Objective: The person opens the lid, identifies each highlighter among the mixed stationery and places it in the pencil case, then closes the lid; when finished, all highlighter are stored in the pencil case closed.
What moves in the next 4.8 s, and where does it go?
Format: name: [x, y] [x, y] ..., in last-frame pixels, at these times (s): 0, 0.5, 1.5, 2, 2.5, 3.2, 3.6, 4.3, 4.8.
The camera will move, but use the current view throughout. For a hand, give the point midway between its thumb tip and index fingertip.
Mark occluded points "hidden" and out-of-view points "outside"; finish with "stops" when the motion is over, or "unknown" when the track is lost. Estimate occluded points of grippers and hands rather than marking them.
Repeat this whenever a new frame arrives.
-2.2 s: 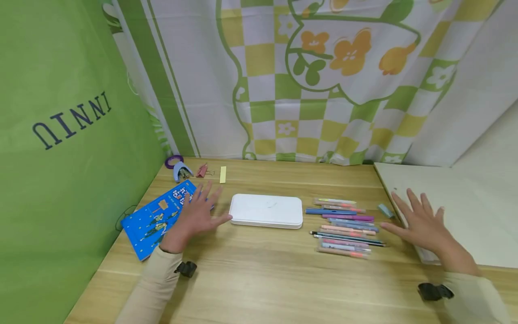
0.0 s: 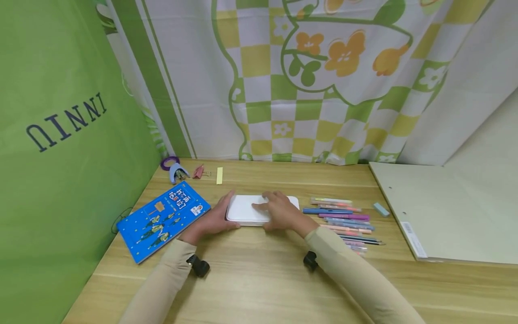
yellow highlighter: [331, 200] [331, 200] [331, 200] [331, 200] [331, 200] [331, 200] [331, 200] [305, 195] [269, 205]
right hand: [262, 215] [262, 211] [297, 174] [298, 171] [326, 177] [335, 197] [335, 199] [303, 193] [272, 203]

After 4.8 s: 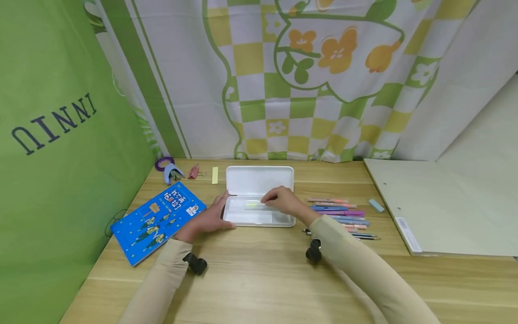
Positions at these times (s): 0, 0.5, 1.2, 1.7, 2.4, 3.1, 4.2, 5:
orange highlighter: [328, 201] [328, 201] [328, 201] [328, 201] [327, 199] [299, 195] [265, 206] [263, 207]
right hand: [268, 202] [265, 207] [307, 186] [328, 192] [329, 196] [301, 194] [271, 200] [324, 191]

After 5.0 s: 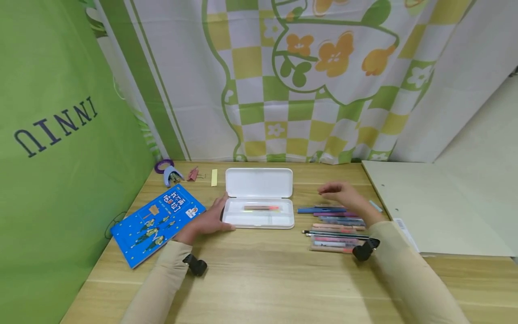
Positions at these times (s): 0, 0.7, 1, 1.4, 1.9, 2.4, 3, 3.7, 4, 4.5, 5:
coral highlighter: [334, 206] [334, 206] [335, 205] [333, 200] [297, 197] [268, 200] [263, 204] stops
right hand: [322, 192] [334, 202] [334, 203] [334, 199] [299, 195] [270, 198] [270, 196] [316, 193] [335, 205] [335, 215] [335, 215]

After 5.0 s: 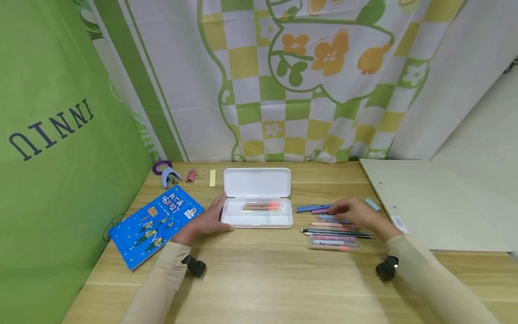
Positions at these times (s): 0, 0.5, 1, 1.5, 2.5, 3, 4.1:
light blue highlighter: [338, 217] [337, 216] [307, 205] [252, 215] [246, 222] stops
right hand: [333, 213] [331, 212] [301, 204] [249, 212] [274, 209] [330, 213] [331, 213]

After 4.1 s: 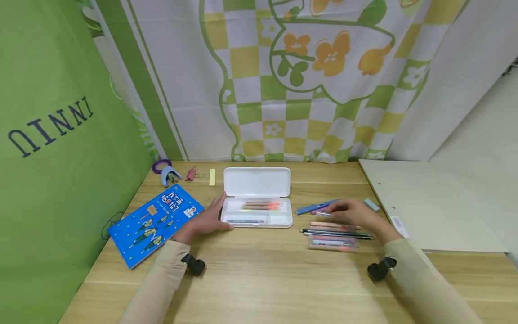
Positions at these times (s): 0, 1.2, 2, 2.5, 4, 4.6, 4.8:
gray-blue highlighter: [337, 215] [248, 213] stops
peach highlighter: [336, 225] [336, 225] [336, 225] [336, 225] [318, 212] [258, 204] [257, 205]
right hand: [330, 213] [239, 209] [262, 204] [312, 209] [320, 210] [263, 202] [261, 203]

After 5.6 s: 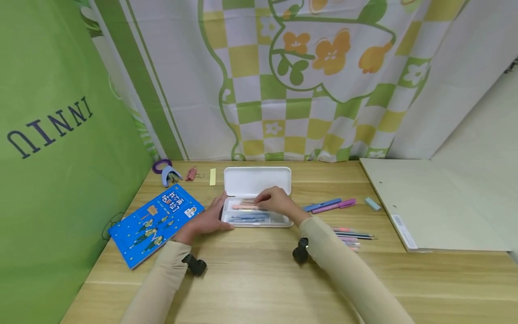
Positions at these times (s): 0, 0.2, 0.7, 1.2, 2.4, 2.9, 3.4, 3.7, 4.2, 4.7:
pink-orange highlighter: [331, 227] [331, 227] [331, 227] [331, 227] [252, 214] [249, 219] stops
right hand: [260, 203] [269, 201] [322, 216] [332, 225] [254, 216] [249, 219] [249, 219] [254, 214] [305, 208] [337, 232]

